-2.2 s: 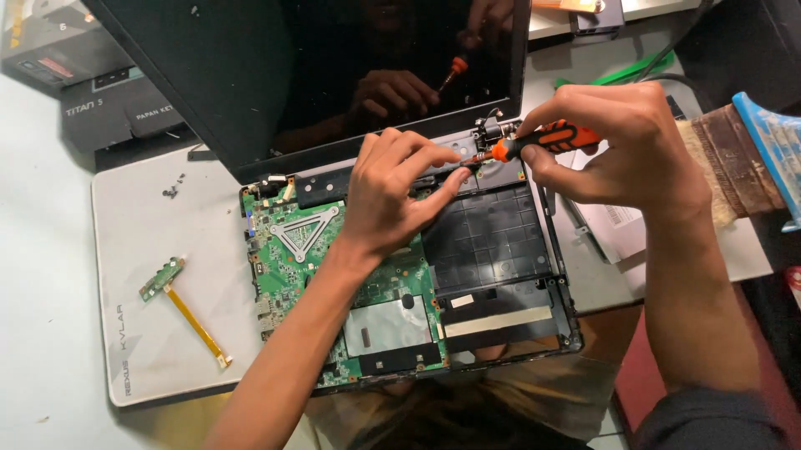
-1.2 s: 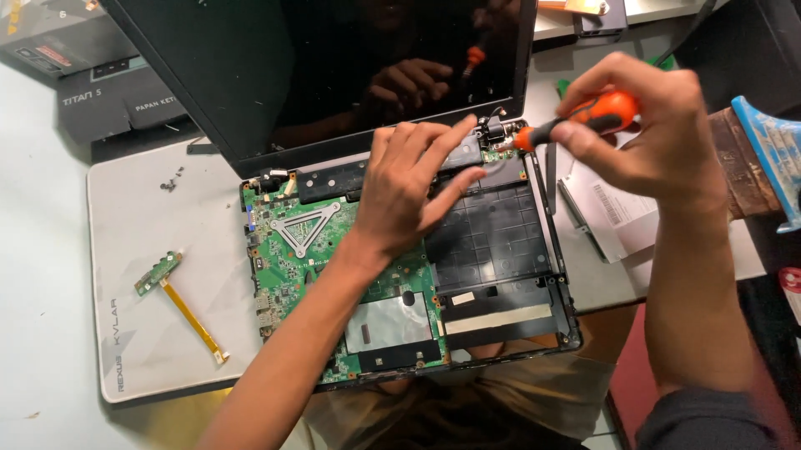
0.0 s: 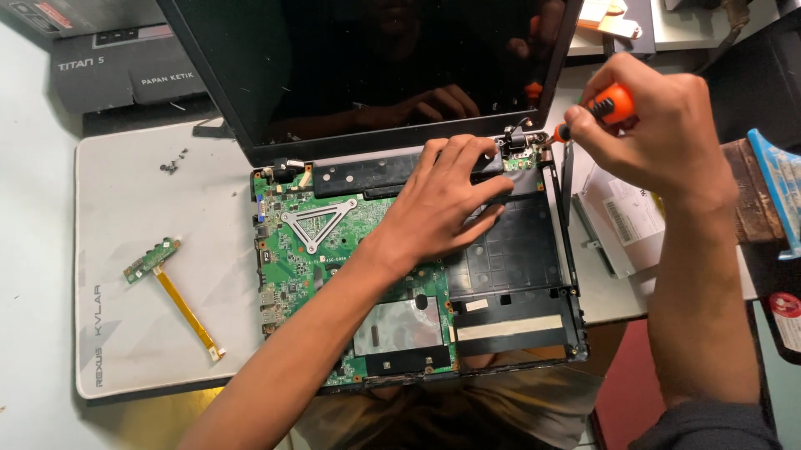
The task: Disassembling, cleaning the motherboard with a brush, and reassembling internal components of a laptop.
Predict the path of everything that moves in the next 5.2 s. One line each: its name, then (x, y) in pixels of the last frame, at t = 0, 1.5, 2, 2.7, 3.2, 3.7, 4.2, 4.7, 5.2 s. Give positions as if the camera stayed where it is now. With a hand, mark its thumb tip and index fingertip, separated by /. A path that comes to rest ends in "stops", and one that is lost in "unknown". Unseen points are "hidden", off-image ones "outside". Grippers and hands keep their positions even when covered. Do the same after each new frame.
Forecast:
orange and black screwdriver: (591, 116) (573, 109) (574, 115) (559, 128) (577, 107) (559, 124) (574, 130) (556, 132) (559, 139)
right hand: (573, 112)/(596, 105) (545, 72)/(582, 57) (544, 84)/(578, 80) (542, 81)/(612, 123) (538, 107)/(580, 96) (549, 97)/(586, 100) (562, 137)/(590, 127) (554, 135)/(580, 126) (557, 140)/(588, 133)

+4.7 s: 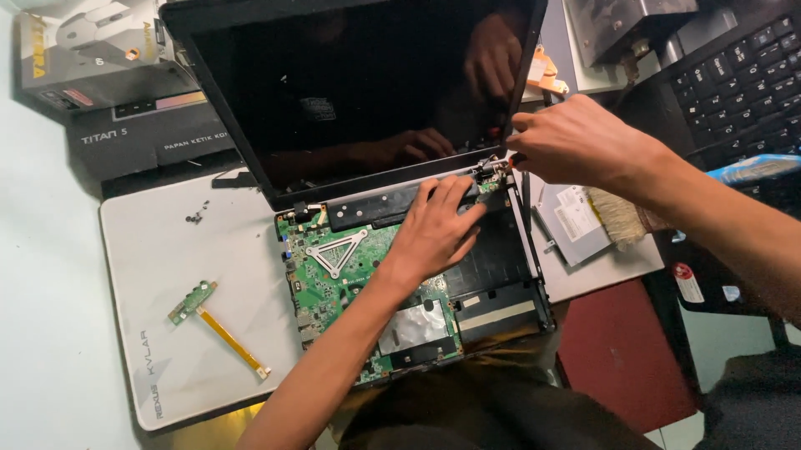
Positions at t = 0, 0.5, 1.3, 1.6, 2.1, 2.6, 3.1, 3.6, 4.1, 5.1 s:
orange and black screwdriver: (517, 159) (519, 163) (566, 158) stops
blue-handled paintbrush: (682, 194) (682, 194) (682, 194) (661, 195) (652, 182) (661, 182) (662, 182) (669, 172) (671, 174) (662, 181)
left hand: (476, 227)/(476, 210) (474, 229)/(478, 206) (465, 216)/(471, 188) (471, 215)/(464, 174) (464, 201)/(465, 173) (461, 199)/(461, 169) (460, 199)/(459, 169) (459, 194)/(458, 164) stops
right hand: (517, 163)/(534, 155) (518, 166)/(540, 158) (602, 227)/(601, 218) (608, 243)/(653, 235) (599, 218)/(655, 214) (614, 226)/(661, 219) (621, 228)/(664, 221) (623, 220)/(662, 215) (621, 222)/(654, 218) (614, 233)/(649, 231)

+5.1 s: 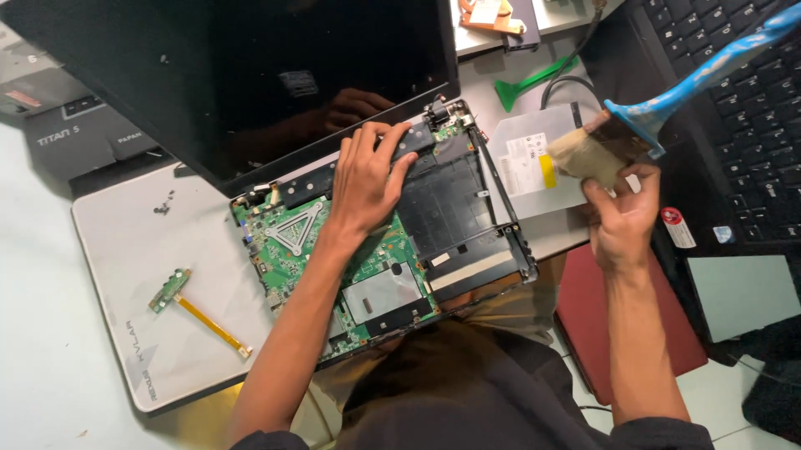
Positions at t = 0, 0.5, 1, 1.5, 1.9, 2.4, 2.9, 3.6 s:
blue-handled paintbrush: (638, 121) (642, 126) (560, 136) (567, 144) stops
silver optical disc drive: (541, 165) (545, 175) (457, 208) (450, 207) (439, 218) stops
left hand: (413, 156)/(406, 123) (423, 163)/(417, 132) (424, 162)/(419, 138) (423, 165)/(417, 135) (412, 169)/(408, 137) (400, 178)/(398, 153) (400, 178)/(396, 151) (398, 178)/(394, 147)
right hand: (589, 183)/(625, 178) (595, 187)/(626, 175) (514, 209)/(534, 194) (508, 215)/(518, 188) (591, 163)/(567, 198) (559, 156)/(566, 157) (460, 136)/(485, 139) (474, 128)/(494, 142)

